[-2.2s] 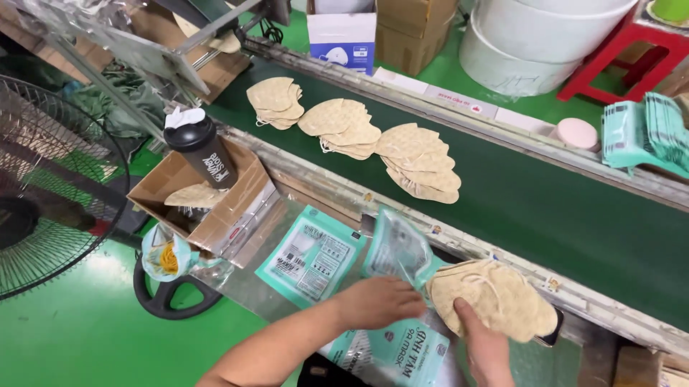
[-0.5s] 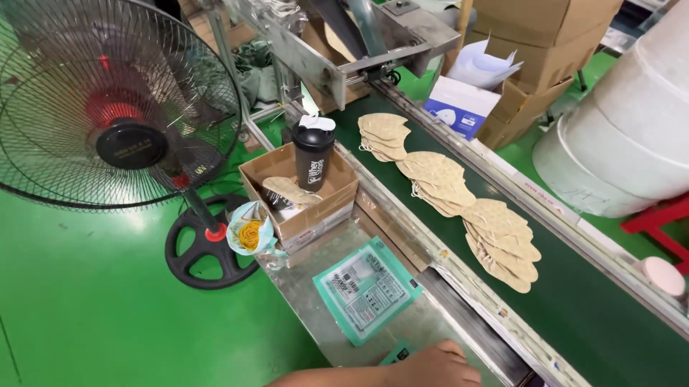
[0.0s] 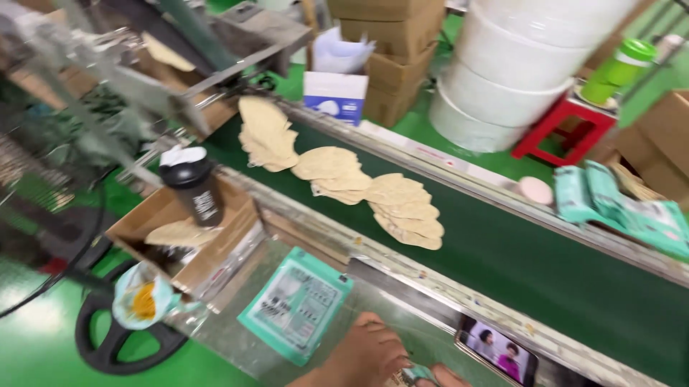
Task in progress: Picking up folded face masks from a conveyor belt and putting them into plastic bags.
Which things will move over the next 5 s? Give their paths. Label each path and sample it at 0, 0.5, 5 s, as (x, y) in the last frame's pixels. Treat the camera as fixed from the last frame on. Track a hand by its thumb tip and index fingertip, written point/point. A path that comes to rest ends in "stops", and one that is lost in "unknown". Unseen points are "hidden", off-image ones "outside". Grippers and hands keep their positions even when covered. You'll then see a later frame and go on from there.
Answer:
teal plastic mask bag: (415, 376) (667, 328) (667, 328)
stack of beige folded masks: (406, 210) (471, 239) (575, 284)
stack of beige folded masks: (333, 173) (333, 173) (412, 351)
left hand: (404, 369)/(399, 365) (467, 270)/(468, 227) (392, 373)/(399, 317)

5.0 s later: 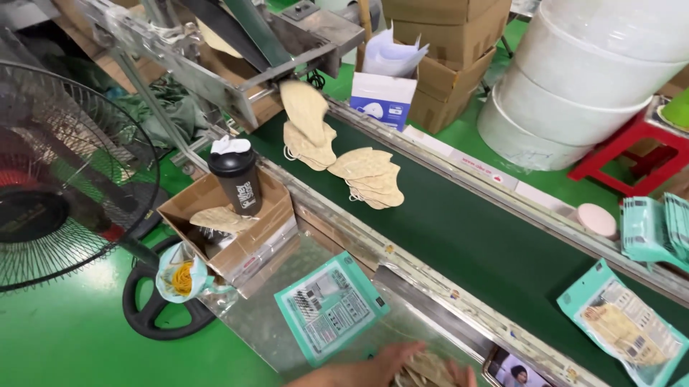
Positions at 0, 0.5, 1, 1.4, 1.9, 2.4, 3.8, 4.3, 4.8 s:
stack of beige folded masks: (427, 372) (435, 374) (442, 375) (447, 376) (431, 383) outside (671, 345) stops
teal plastic mask bag: (331, 306) (331, 306) (350, 307) (385, 317) outside outside (670, 336) stops
stack of beige folded masks: (368, 177) (368, 177) (368, 177) (368, 177) (368, 177) (368, 177) outside outside (442, 386)
teal plastic mask bag: hidden hidden hidden (341, 297) (341, 297) (341, 297) (341, 297) (341, 297) (356, 299)
left hand: outside/(418, 334) (375, 310)/(381, 296) (374, 321)/(378, 313) (399, 376)/(418, 371) (416, 360)/(418, 359) (428, 378)/(424, 369) outside (384, 330)/(392, 315) (376, 324)/(381, 320)

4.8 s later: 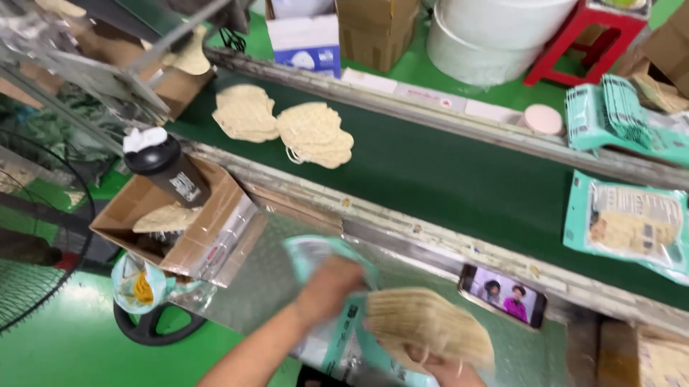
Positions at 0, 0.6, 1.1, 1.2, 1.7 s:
stack of beige folded masks: (428, 328) (430, 318) (391, 326) (398, 353) (428, 354)
teal plastic mask bag: (326, 269) (378, 330) (395, 317) (410, 340) (435, 349)
left hand: (356, 286)/(360, 281) (384, 297)/(381, 284) (403, 308)/(397, 303) (408, 324)/(400, 318) (403, 332)/(410, 311)
right hand: (424, 377)/(431, 346) (418, 335)/(422, 314) (413, 358)/(412, 342) (419, 357)/(424, 336) (470, 356)/(470, 349)

